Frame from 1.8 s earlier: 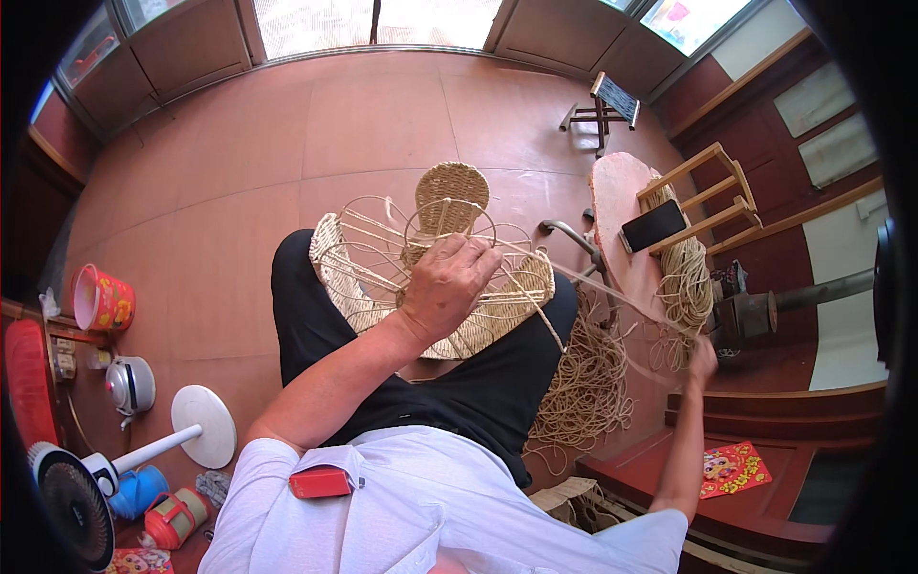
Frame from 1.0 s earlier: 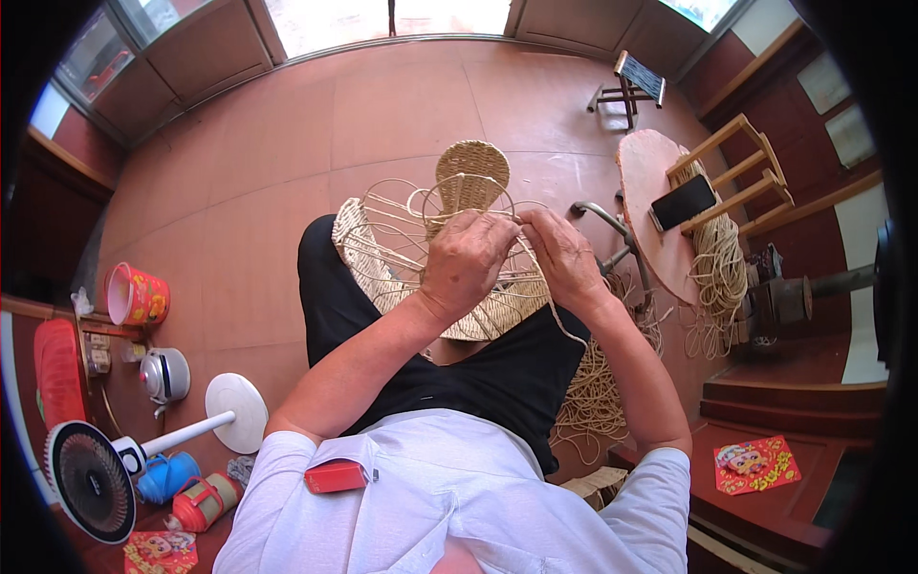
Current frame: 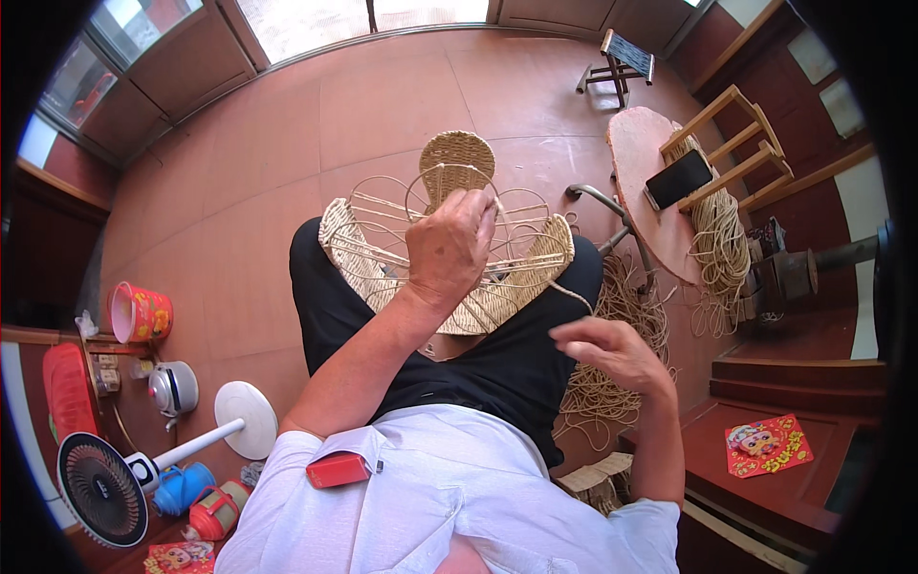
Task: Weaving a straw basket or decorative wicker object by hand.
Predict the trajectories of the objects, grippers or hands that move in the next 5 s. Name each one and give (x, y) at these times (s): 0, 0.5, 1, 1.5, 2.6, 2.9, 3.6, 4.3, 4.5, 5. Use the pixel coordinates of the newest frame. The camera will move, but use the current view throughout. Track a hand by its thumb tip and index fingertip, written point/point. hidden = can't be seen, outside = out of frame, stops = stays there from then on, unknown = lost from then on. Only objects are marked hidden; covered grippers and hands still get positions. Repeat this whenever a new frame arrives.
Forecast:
long straw weaving cord: (552, 283) (544, 194) (630, 274) (537, 242) (572, 187) (589, 264) (543, 238) (553, 253) stops
left hand: (491, 207)/(484, 211) (488, 235)/(485, 218) (517, 227)/(510, 218) (504, 222)/(492, 219) (476, 213)/(465, 215) (476, 208)/(465, 210) (475, 205)/(465, 205) (468, 204)/(475, 186) (466, 206)/(473, 182) (467, 208)/(479, 162)
right hand: (572, 340)/(561, 333) (504, 214)/(508, 181) (725, 310)/(723, 301) (680, 337)/(692, 321) (622, 232)/(614, 229) (715, 389)/(710, 390) (482, 255)/(488, 213) (467, 242)/(472, 212) (468, 237)/(471, 210) (468, 233)/(470, 211)

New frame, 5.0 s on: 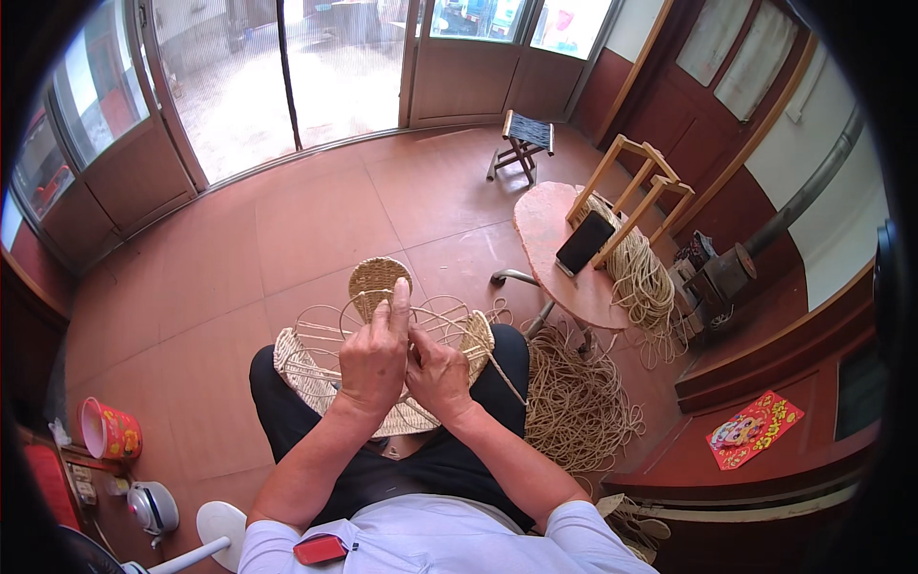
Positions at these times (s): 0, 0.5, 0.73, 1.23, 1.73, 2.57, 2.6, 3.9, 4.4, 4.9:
long straw weaving cord: (476, 343) (471, 354) (470, 357) (340, 324) (394, 250) (380, 243) (385, 259) (276, 343) (243, 368) (308, 329)
left hand: (396, 323)/(398, 282) (394, 339)/(403, 305) (393, 340)/(399, 315) (292, 325)/(295, 313) (374, 218)/(391, 225) (361, 261)/(349, 231) (362, 271)/(351, 240) (220, 350)/(215, 362) (160, 371)/(141, 342) (268, 331)/(271, 327)
right hand: (401, 345)/(400, 325) (401, 353)/(399, 334) (408, 345)/(404, 326) (394, 356)/(380, 331) (385, 375)/(382, 322) (388, 372)/(388, 319) (385, 370)/(384, 319) (347, 341)/(356, 341) (341, 339)/(347, 340) (344, 339)/(354, 343)

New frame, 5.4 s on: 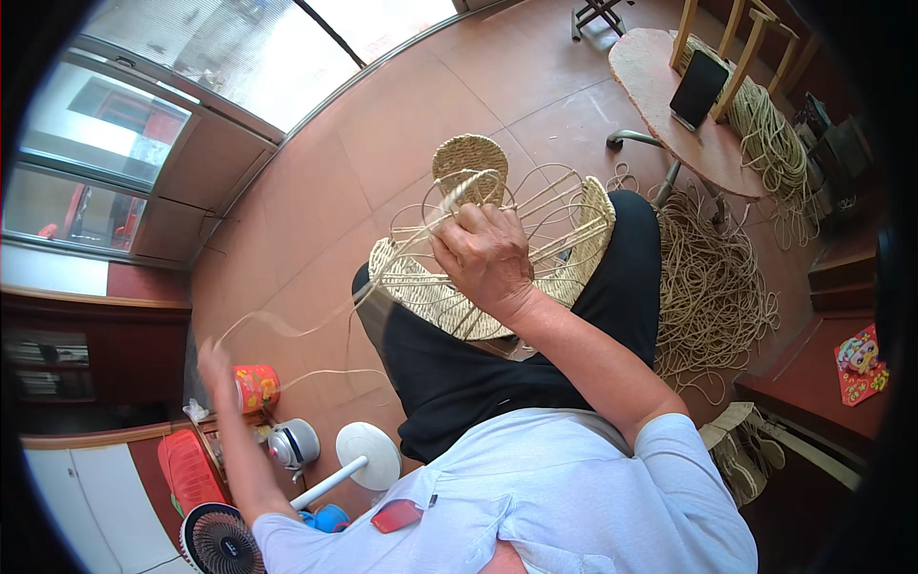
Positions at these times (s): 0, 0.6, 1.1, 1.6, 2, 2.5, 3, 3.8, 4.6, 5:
long straw weaving cord: (323, 321) (376, 247) (410, 231) (422, 225) (430, 193) (445, 229) (328, 323) (413, 266) (370, 291) (381, 215)
left hand: (223, 343)/(220, 342) (321, 271)/(322, 267) (380, 250)/(383, 233) (420, 227)/(423, 210) (433, 199)/(426, 165) (446, 231)/(445, 215) (216, 388)/(219, 389) (367, 280)/(376, 276) (426, 262)/(420, 228) (433, 245)/(422, 190)

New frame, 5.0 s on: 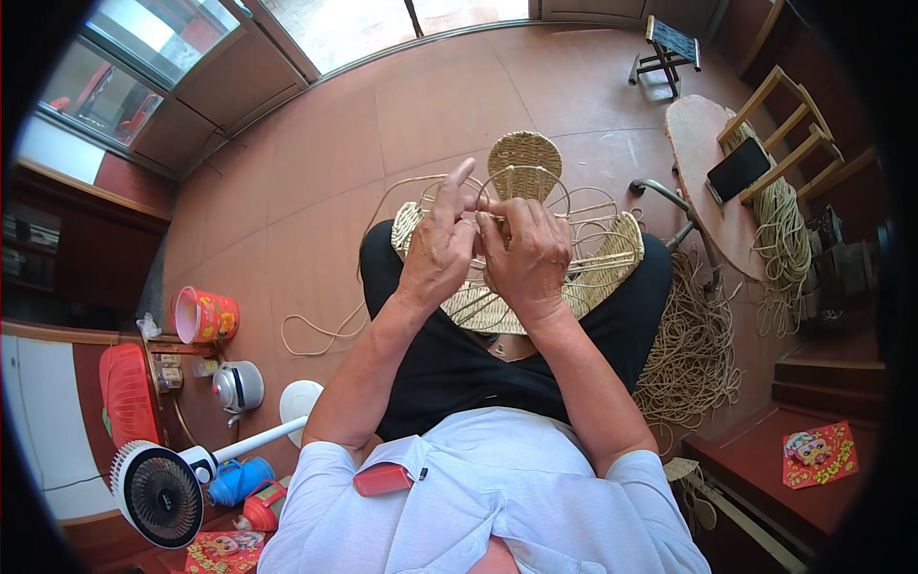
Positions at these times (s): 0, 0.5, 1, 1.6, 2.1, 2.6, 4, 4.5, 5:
long straw weaving cord: (423, 178) (492, 194) (555, 222) (569, 165) (523, 231) (521, 206) (525, 197) (556, 205) (590, 218)
left hand: (465, 224)/(470, 167) (460, 226)/(462, 175) (496, 230)/(508, 215) (512, 215)/(516, 200) (520, 223)/(522, 207) (520, 226)/(523, 210) (564, 245)/(560, 210) (558, 230)/(555, 209) (561, 226)/(559, 212)
right hand: (482, 217)/(492, 214) (501, 217)/(503, 226) (610, 214)/(603, 242) (608, 142)/(581, 136) (544, 223)/(546, 187) (531, 207)/(535, 161) (572, 212)/(562, 176) (589, 206)/(580, 186) (613, 220)/(618, 208)

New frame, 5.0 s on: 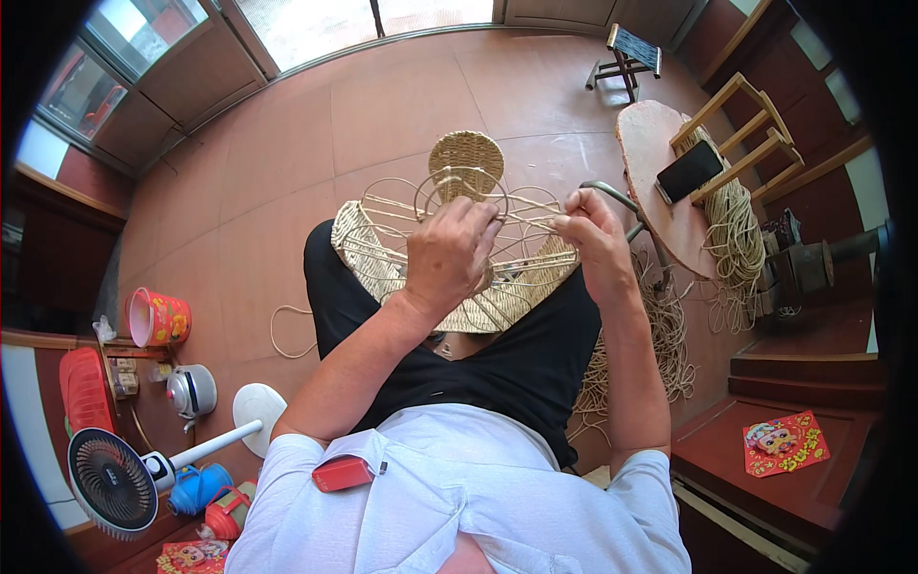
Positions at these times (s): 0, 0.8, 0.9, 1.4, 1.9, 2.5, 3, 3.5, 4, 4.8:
long straw weaving cord: (529, 218) (623, 259) (635, 284) (577, 250) (536, 211) (628, 296) (547, 259) (551, 190) (608, 239) (643, 312)
left hand: (499, 227)/(498, 213) (516, 235)/(521, 221) (521, 238)/(524, 224) (508, 240)/(512, 228) (506, 230)/(508, 222) (500, 220)/(494, 215) (498, 212)/(491, 209) (494, 234)/(493, 219) (520, 224)/(512, 215) (495, 215)/(489, 213)
right hand: (553, 221)/(558, 209) (729, 307)/(734, 314) (754, 347)/(756, 355) (665, 272)/(671, 256) (563, 213)/(556, 210) (732, 394)/(729, 400) (561, 301)/(548, 280) (511, 213)/(516, 178) (681, 271)/(680, 258) (761, 412)/(761, 411)

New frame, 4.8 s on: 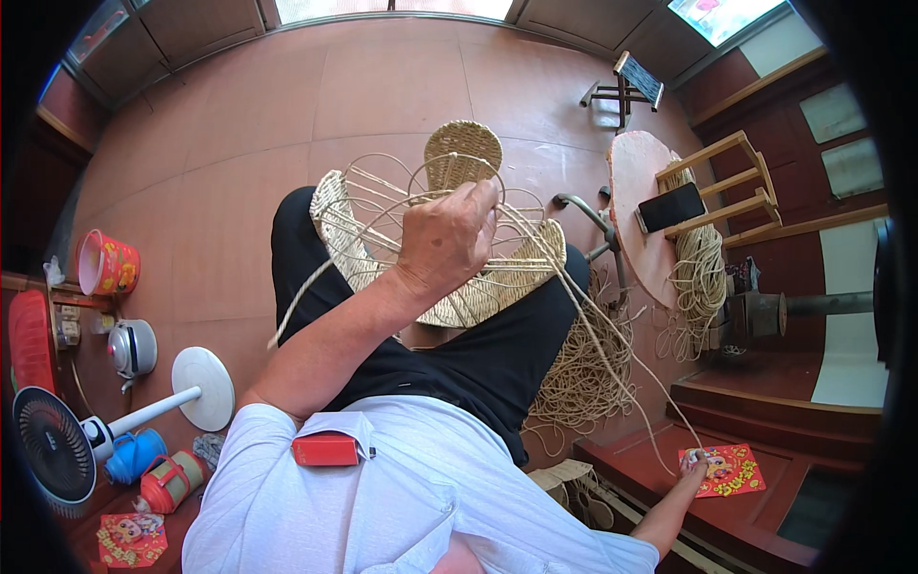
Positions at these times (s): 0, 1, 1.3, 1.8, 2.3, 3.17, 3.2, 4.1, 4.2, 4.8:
long straw weaving cord: (602, 330) (586, 248) (547, 242) (535, 245) (541, 226) (538, 223) (538, 222) (409, 143) (428, 104) (502, 120)
left hand: (493, 211)/(488, 208) (491, 206)/(481, 205) (487, 204)/(473, 206) (480, 191)/(470, 191) (477, 189)/(494, 154) (466, 195)/(467, 185) (464, 196)/(464, 187) (364, 105)/(367, 103) (393, 71)/(399, 70) (471, 123)/(463, 90)
right hand: (699, 441)/(698, 440) (646, 289)/(647, 278) (587, 301)/(593, 282) (483, 234)/(492, 196) (464, 227)/(474, 197) (462, 219)/(465, 195) (463, 220)/(467, 196) (456, 238)/(458, 196) (450, 241)/(459, 193) (445, 243)/(462, 190)

